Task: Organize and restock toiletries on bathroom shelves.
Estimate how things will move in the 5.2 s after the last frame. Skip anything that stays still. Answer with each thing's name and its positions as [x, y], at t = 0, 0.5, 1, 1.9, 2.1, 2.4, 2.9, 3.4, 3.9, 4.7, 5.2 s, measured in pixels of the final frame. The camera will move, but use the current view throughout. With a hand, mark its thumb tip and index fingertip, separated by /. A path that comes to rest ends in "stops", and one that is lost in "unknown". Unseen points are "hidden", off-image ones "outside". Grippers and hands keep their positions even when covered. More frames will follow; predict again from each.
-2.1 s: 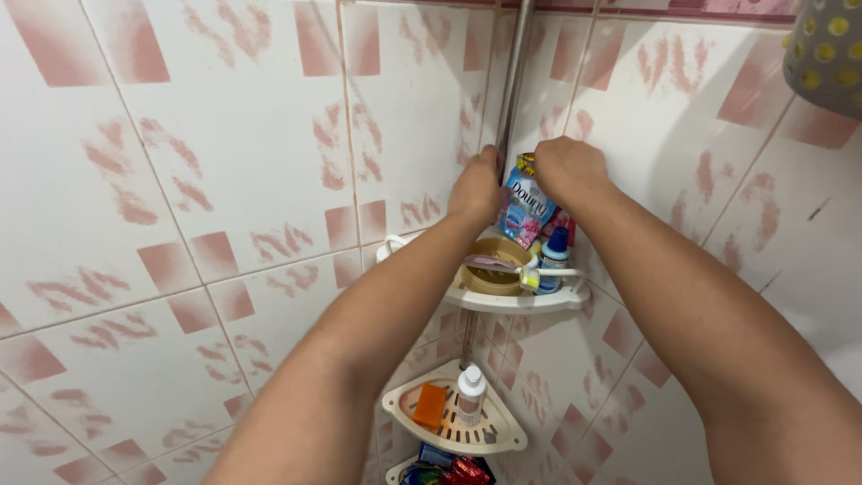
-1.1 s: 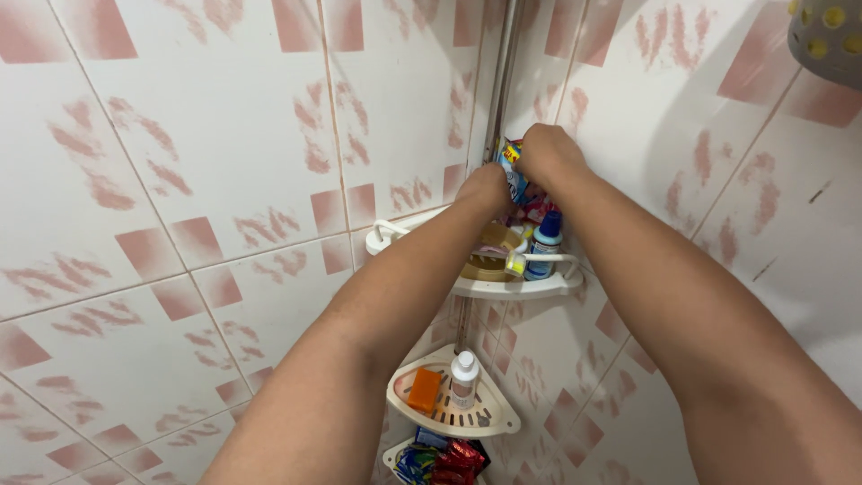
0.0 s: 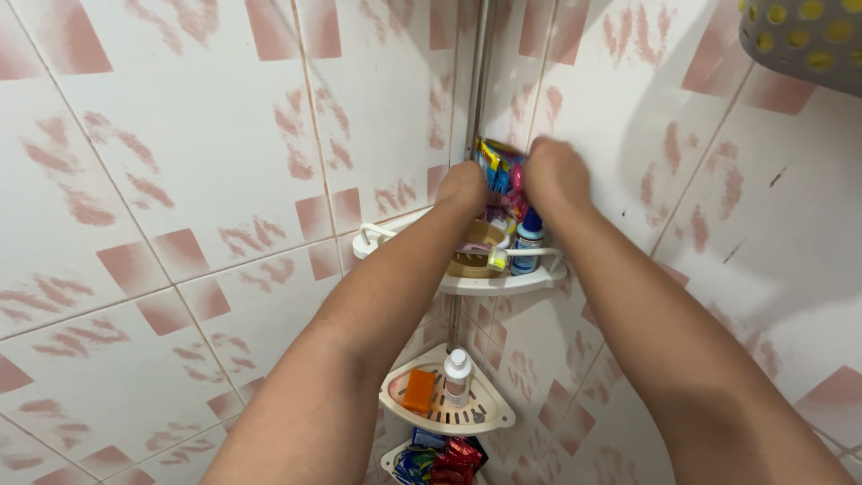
blue Downy sachets: [496, 172] [498, 173] [495, 167] [490, 172] [495, 166] [494, 163] [494, 162] [508, 162] [517, 161] [488, 125] [488, 125]
red-pink sachets: [516, 181] [518, 179] [510, 176] [507, 167] [510, 160] [507, 141] stops
yellow and white toothbrush: [504, 248] [504, 248] [504, 248] [504, 248] [504, 248] [504, 248] [493, 234] [560, 146] [571, 161] outside [714, 168]
left hand: [506, 205]/[483, 203] [506, 206]/[483, 193] [500, 195]/[480, 183] [476, 204]/[471, 193] [481, 197]/[476, 187] [480, 205]/[476, 195] [482, 202]/[474, 194] [507, 194]/[498, 180] [505, 195]/[494, 184] [732, 165]/[705, 144] [695, 207]/[691, 189]
right hand: [539, 160]/[537, 160] [530, 161]/[537, 161] [526, 184]/[525, 173] [516, 218]/[522, 199] [514, 209]/[517, 202] [519, 221]/[500, 222] [509, 238]/[491, 231] [563, 112]/[559, 123] [566, 135]/[577, 146] outside [802, 71]/[757, 63]

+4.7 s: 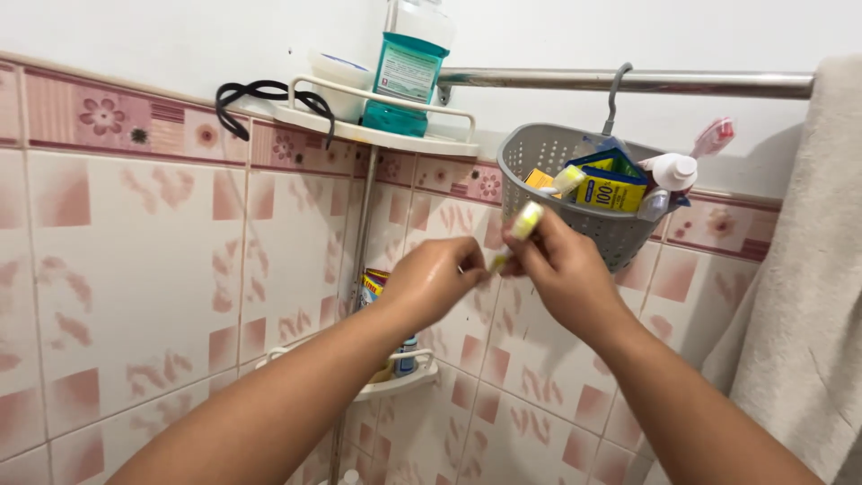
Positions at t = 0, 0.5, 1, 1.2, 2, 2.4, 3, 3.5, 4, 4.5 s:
yellow and white toothbrush: [509, 247] [478, 277] [382, 253] [337, 233] [406, 152] [397, 112] [380, 107] [378, 99] [383, 114] hidden
left hand: [483, 277]/[473, 272] [477, 299]/[475, 295] [375, 283]/[375, 280] [321, 260]/[322, 255] [366, 217]/[365, 187] [386, 199]/[376, 151] [358, 194]/[340, 142] [356, 202]/[339, 154] [348, 225]/[340, 198] [282, 439]/[288, 434]
right hand: [514, 238]/[508, 235] [493, 245]/[482, 243] [382, 261]/[376, 252] [339, 244]/[334, 231] [400, 159]/[406, 139] [411, 109]/[409, 108] [394, 119]/[401, 96] [381, 122]/[391, 114] [364, 175]/[367, 173] [296, 453]/[295, 447]

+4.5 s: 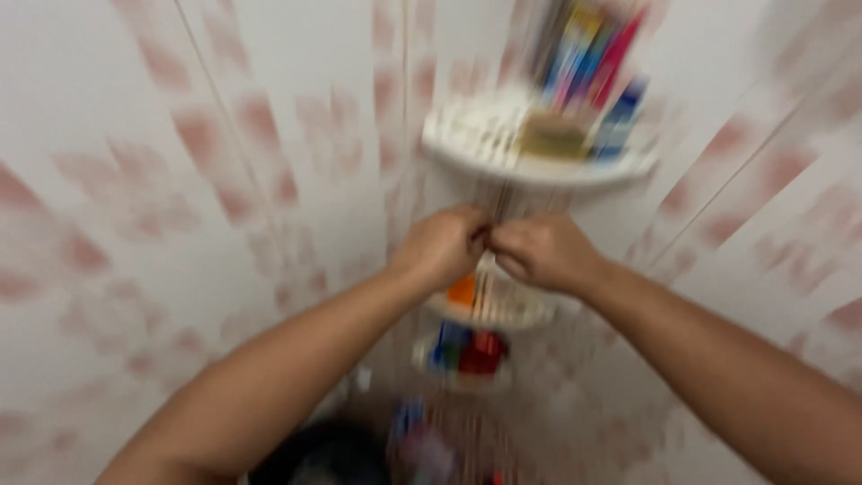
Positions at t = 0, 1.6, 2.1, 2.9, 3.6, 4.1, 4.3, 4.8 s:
pink spouted refill pouch: [426, 451] [426, 451] outside outside outside outside outside outside
left hand: [482, 238]/[487, 233] outside outside outside outside outside outside outside
right hand: [497, 256]/[498, 250] outside outside outside outside outside outside outside

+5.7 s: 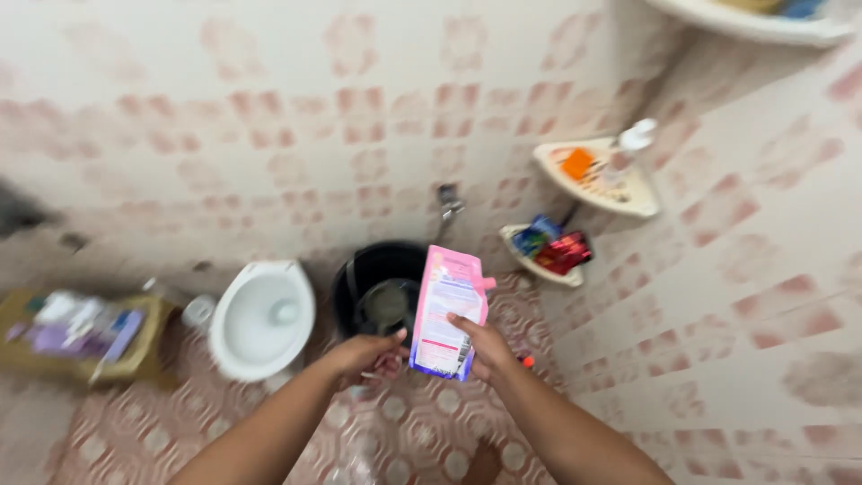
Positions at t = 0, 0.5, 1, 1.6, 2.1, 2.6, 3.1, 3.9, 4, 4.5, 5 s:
pink spouted refill pouch: [448, 313] [555, 220] outside outside outside outside outside outside outside outside outside
lotion bottle with pink pump: hidden [493, 284] [476, 219] outside outside outside outside outside outside outside outside
left hand: [402, 332]/[406, 358] [507, 243]/[501, 258] [521, 184]/[514, 179] outside outside outside outside outside outside outside outside
right hand: [451, 317]/[444, 309] [562, 226]/[554, 217] outside outside outside outside outside outside outside outside outside

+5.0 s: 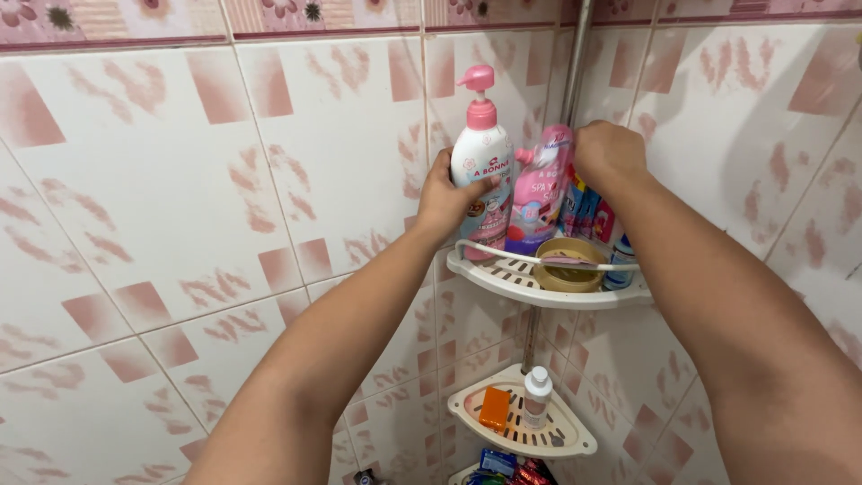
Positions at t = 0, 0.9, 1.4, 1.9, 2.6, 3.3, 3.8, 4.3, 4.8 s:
lotion bottle with pink pump: [482, 178] [497, 197] [497, 194] [488, 197] stops
small blue bottle: [620, 264] [620, 264] [620, 264] [620, 264] [620, 264] [603, 245] [598, 253] stops
small pale pink packet: [567, 260] [567, 260] [567, 260] [567, 260] [567, 260] [567, 260] [567, 260] [553, 250] [561, 228]
left hand: [495, 182]/[469, 158] [501, 209]/[488, 164] [498, 226]/[474, 177] [481, 235]/[447, 195] [555, 304]/[524, 270] [544, 298]/[520, 264] [548, 297]/[522, 266] [544, 293]/[524, 263] [537, 295]/[528, 274]
right hand: [581, 149]/[583, 148] [544, 155]/[550, 149] [535, 155]/[531, 167] [574, 208]/[578, 201] [591, 243]/[591, 230] [610, 226]/[611, 221] [605, 236]/[617, 230] [559, 258]/[556, 242] [570, 217]/[572, 203]

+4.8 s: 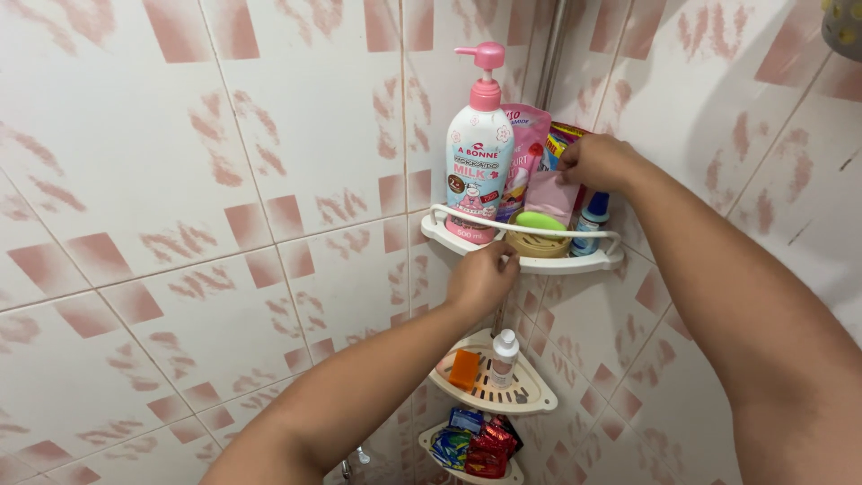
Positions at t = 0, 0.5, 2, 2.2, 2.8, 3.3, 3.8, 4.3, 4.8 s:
small white-capped bottle: [504, 357] [504, 357] [504, 357] [504, 357] [504, 357] [523, 382] [522, 397] outside outside
left hand: [520, 265]/[513, 242] [543, 223]/[542, 219] [493, 307]/[484, 311] [483, 369]/[475, 375] [465, 447]/[458, 449] [503, 448]/[493, 433] [523, 437]/[494, 380] outside outside
right hand: [560, 185]/[563, 170] [550, 189]/[552, 180] [516, 246]/[512, 257] [513, 398]/[526, 417] [551, 418]/[553, 404] [520, 379]/[521, 349] [522, 391]/[514, 373] outside outside

